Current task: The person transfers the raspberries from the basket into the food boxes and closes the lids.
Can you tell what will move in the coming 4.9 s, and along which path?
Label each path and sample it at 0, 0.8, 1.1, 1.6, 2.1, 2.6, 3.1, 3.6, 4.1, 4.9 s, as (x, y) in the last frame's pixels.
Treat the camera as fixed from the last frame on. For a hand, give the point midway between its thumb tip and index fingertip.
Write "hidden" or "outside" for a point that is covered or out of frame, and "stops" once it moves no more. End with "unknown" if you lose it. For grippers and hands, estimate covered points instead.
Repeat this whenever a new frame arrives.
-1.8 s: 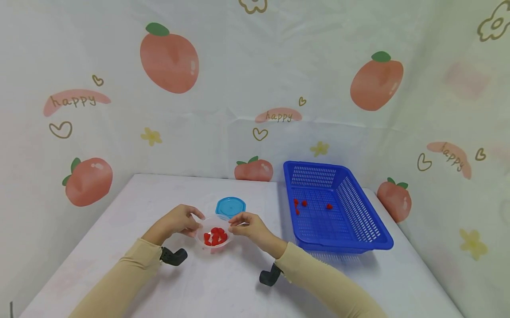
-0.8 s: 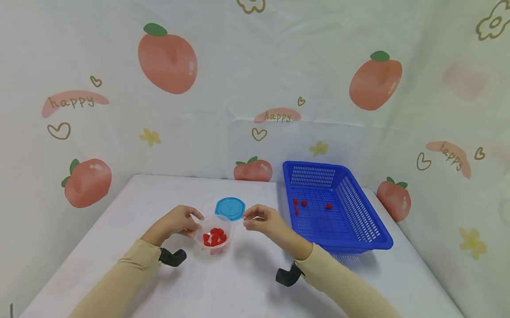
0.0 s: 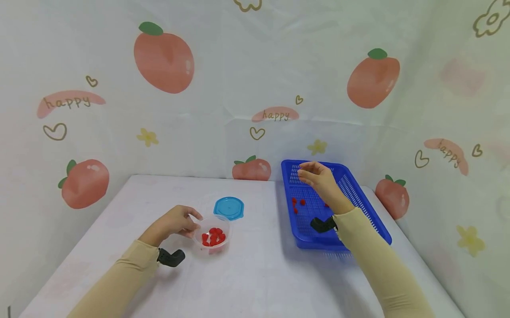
red raspberry: (296, 211) (296, 211) (296, 211) (296, 210) (296, 211) (296, 199) (303, 181) (294, 177) (268, 191) (239, 217)
right hand: (297, 171) (295, 206) (294, 209) (293, 212) (293, 212) (297, 201) (301, 181) (292, 179) (266, 194) (236, 220)

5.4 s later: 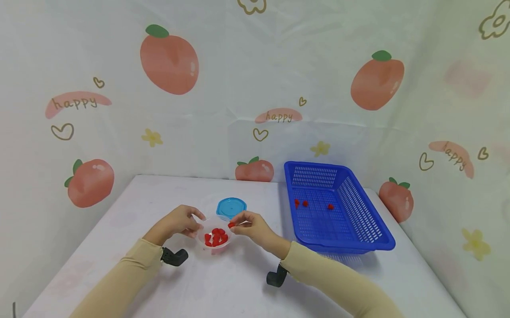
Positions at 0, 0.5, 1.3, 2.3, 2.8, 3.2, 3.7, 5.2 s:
right hand: (228, 227) (225, 229) (225, 229) (240, 220) (294, 172) (307, 173) (308, 190) (305, 206)

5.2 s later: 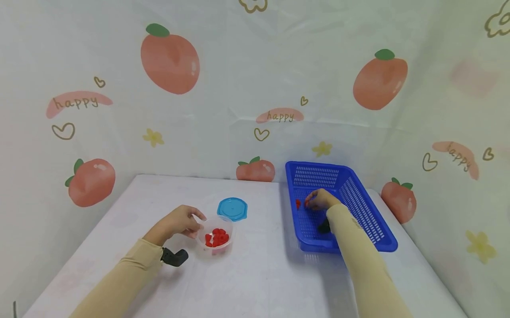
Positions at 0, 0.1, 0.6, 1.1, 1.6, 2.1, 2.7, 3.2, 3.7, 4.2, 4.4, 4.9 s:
red raspberry: (307, 204) (307, 201) (316, 189) (307, 180) (280, 192) (250, 210) (232, 225) (230, 225) (230, 226) hidden hidden hidden
right hand: (306, 207) (306, 204) (314, 190) (305, 181) (279, 193) (246, 211) (229, 227) stops

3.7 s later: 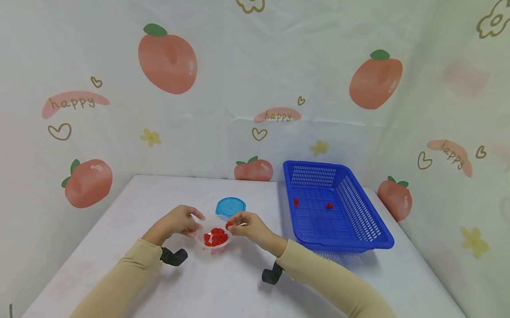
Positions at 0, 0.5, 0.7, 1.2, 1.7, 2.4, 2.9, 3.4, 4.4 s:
right hand: (225, 228) (225, 228) (225, 228) (226, 228) (240, 219) (300, 167) (299, 178) (296, 192) (293, 202)

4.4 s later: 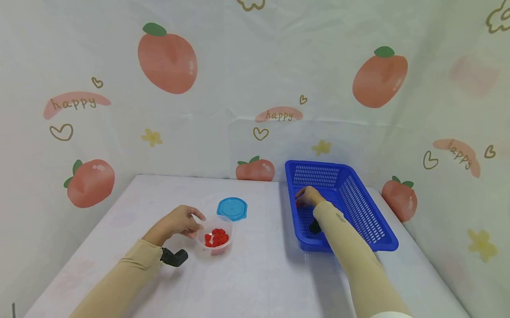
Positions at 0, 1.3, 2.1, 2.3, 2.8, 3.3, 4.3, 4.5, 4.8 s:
red raspberry: (298, 201) (309, 172) (281, 184) (268, 193) (240, 218) (228, 227) hidden hidden hidden
right hand: (295, 202) (309, 171) (281, 183) (267, 194) (238, 219) (226, 230) stops

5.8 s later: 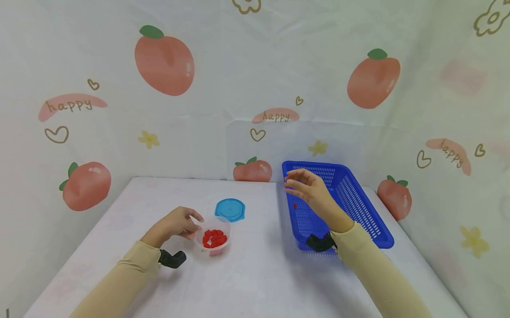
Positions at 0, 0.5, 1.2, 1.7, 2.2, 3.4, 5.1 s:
red raspberry: (295, 206) (295, 206) (295, 206) (296, 205) (296, 206) (301, 183) (234, 224)
right hand: (286, 179) (293, 174) (295, 199) (292, 206) (292, 208) (298, 184) (230, 227)

